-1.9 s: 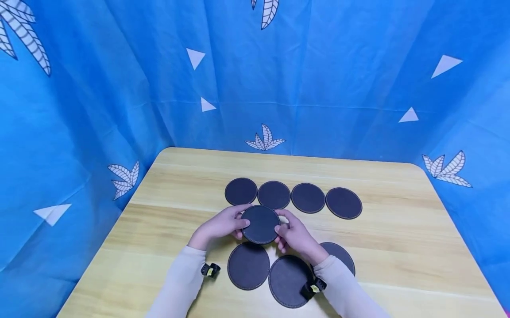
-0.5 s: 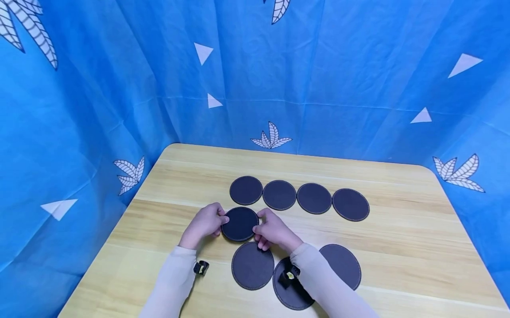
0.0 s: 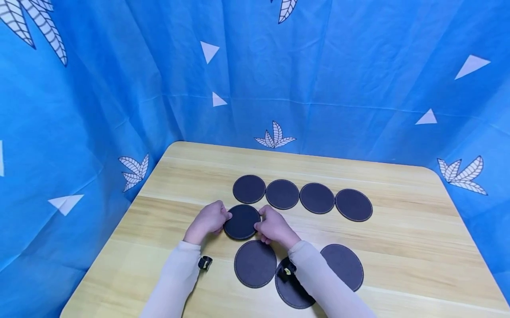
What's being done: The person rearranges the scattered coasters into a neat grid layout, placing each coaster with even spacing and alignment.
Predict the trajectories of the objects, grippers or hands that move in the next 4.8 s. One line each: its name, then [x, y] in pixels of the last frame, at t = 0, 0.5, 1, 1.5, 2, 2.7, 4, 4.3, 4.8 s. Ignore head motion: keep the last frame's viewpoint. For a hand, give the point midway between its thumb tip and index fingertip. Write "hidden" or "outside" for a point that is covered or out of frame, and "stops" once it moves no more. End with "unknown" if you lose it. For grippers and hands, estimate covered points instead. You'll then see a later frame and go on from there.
dark brown round coaster: [255, 264] [255, 264] [255, 264] [255, 264] [255, 264] [257, 260] [280, 229] [284, 224] [285, 223]
left hand: [224, 217] [225, 215] [225, 215] [220, 219] [230, 245] [235, 246] [260, 224] [265, 219] [267, 219]
right hand: [253, 222] [254, 217] [253, 216] [261, 216] [270, 254] [268, 253] [293, 223] [298, 218] [298, 220]

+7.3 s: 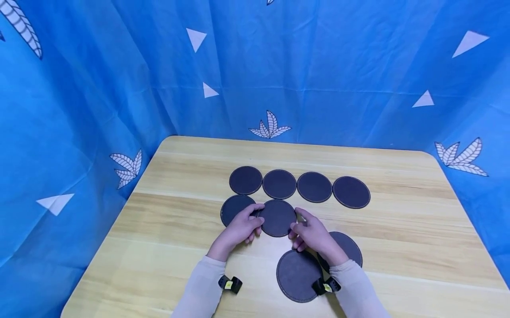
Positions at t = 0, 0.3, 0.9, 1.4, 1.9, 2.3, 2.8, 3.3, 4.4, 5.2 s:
dark brown round coaster: [300, 276] [300, 276] [300, 276] [300, 276] [300, 274] [299, 273] [299, 269] [301, 248] [312, 215] [312, 215]
left hand: [261, 213] [260, 214] [262, 241] [275, 256] [281, 259] [279, 254] [283, 255] [284, 236] [294, 208] [297, 206]
right hand: [291, 216] [295, 218] [311, 252] [315, 273] [312, 271] [312, 271] [310, 269] [316, 247] [327, 212] [325, 212]

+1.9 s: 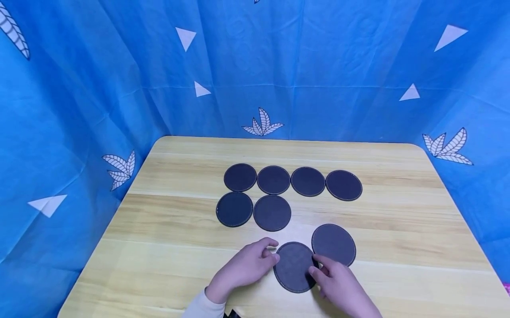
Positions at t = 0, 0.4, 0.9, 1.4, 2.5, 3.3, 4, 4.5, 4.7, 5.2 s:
dark brown round coaster: [296, 267] [295, 266] [294, 262] [296, 241] [306, 209] [306, 209] [309, 204] [309, 208] [310, 209] [311, 213]
dark brown round coaster: [334, 246] [334, 246] [334, 246] [334, 246] [334, 246] [334, 246] [334, 246] [334, 259] stops
left hand: [277, 252] [274, 248] [278, 249] [279, 230] [288, 203] [291, 201] [292, 197] [293, 201] [294, 202] [296, 207]
right hand: [307, 263] [307, 263] [305, 261] [310, 239] [321, 205] [319, 205] [323, 200] [322, 205] [324, 206] [325, 211]

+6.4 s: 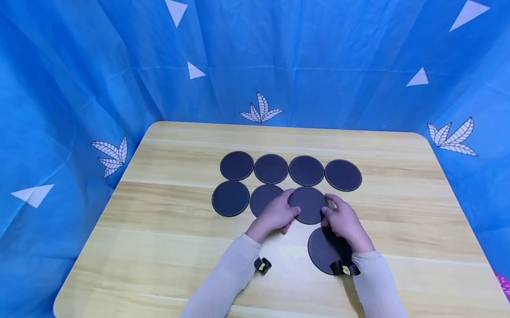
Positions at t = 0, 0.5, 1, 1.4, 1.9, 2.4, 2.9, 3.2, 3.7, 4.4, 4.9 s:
dark brown round coaster: [331, 251] [331, 251] [331, 251] [331, 251] [331, 251] [330, 249] [329, 246] [330, 241] [330, 235] [332, 233] [334, 233]
left hand: [294, 199] [296, 199] [297, 198] [301, 201] [307, 225] [315, 233] [308, 230] [309, 230] [309, 225] [312, 224] [313, 224]
right hand: [322, 202] [321, 202] [322, 201] [331, 203] [346, 233] [345, 244] [347, 244] [349, 243] [347, 240] [353, 236] [354, 235]

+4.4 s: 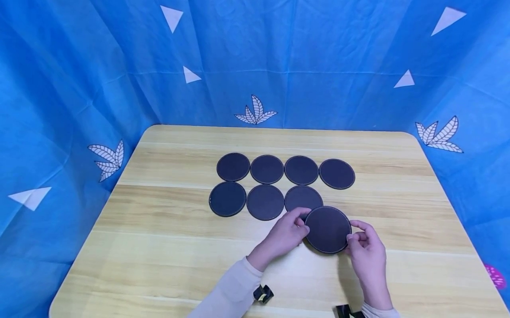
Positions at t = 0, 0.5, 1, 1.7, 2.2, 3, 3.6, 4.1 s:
dark brown round coaster: [328, 230] [329, 229] [330, 227] [332, 222] [335, 219] [340, 215] [343, 215] [347, 213]
left hand: [307, 220] [309, 221] [311, 219] [312, 214] [314, 211] [318, 208] [321, 206] [327, 203]
right hand: [347, 231] [349, 230] [349, 229] [351, 226] [355, 222] [359, 219] [361, 218] [364, 215]

